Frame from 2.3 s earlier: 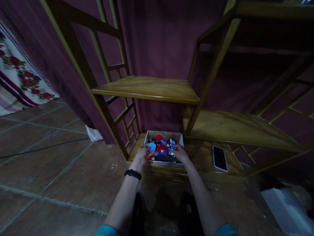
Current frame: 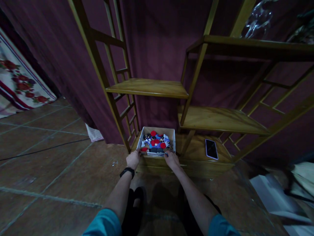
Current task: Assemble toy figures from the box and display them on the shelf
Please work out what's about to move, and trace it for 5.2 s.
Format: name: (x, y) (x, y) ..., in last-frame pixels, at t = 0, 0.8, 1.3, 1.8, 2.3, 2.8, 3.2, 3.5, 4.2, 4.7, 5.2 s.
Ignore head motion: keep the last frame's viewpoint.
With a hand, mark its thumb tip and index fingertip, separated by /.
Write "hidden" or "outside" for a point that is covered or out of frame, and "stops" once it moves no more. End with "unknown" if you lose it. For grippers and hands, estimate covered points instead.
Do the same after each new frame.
blue round toy base: hidden hidden (155, 163) (157, 162) (163, 162) (163, 163) (162, 163) (162, 163) stops
small white toy figure: hidden (171, 157) (167, 159) (166, 159) (168, 158) (167, 158) (166, 158) (165, 159) (163, 158) stops
right hand: (166, 155)/(165, 154) (171, 158)/(172, 157) (167, 161)/(169, 160) (166, 161)/(167, 160) (168, 159)/(169, 159) (167, 160)/(168, 159) (166, 161)/(166, 159) (165, 161)/(166, 159) (163, 161)/(164, 160) stops

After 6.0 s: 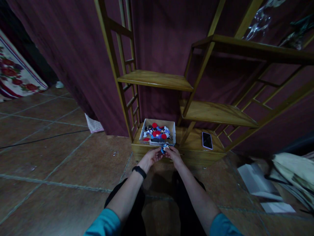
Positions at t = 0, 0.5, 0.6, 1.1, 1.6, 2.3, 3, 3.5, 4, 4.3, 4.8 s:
blue round toy base: (162, 151) (162, 151) (162, 151) (163, 151) (163, 150) (168, 156) (168, 161) stops
small white toy figure: (165, 147) (165, 147) (165, 147) (166, 147) (166, 148) (173, 153) (172, 158) stops
left hand: (162, 148)/(162, 150) (161, 147)/(161, 150) (160, 147)/(161, 150) (162, 149)/(162, 150) (163, 152)/(162, 151) (166, 158)/(165, 155) (167, 161)/(166, 161) stops
right hand: (165, 148)/(165, 149) (164, 149)/(165, 147) (164, 149)/(164, 147) (165, 149)/(165, 147) (166, 150)/(166, 148) (173, 156)/(173, 155) (173, 161)/(172, 160) (173, 162)/(173, 159) (171, 162)/(171, 159) (171, 162)/(170, 158) (171, 162)/(171, 161)

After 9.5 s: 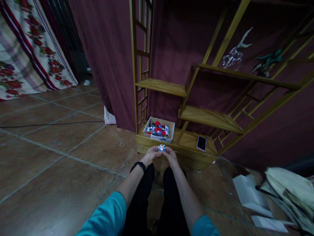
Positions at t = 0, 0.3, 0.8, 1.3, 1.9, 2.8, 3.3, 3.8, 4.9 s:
small white toy figure: (161, 147) (162, 148) (161, 148) (162, 149) (164, 148) (165, 151) (166, 150) (167, 152) (163, 148)
left hand: (164, 153)/(161, 149) (164, 153)/(161, 149) (163, 150)/(161, 149) (163, 151)/(162, 148) (164, 150)/(164, 148) (163, 154)/(165, 149) (162, 155)/(167, 150) (161, 156)/(167, 151) (163, 150)/(164, 149)

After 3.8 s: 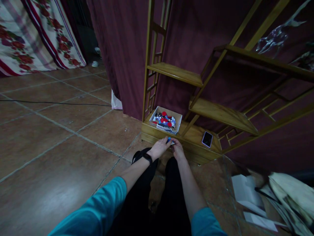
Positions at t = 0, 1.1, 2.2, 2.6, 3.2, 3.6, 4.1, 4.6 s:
small white toy figure: (172, 143) (169, 139) stops
left hand: (166, 146)/(173, 142) (169, 141)/(169, 140) (166, 139)/(167, 139) (166, 139)/(167, 138) (169, 142)/(167, 138) stops

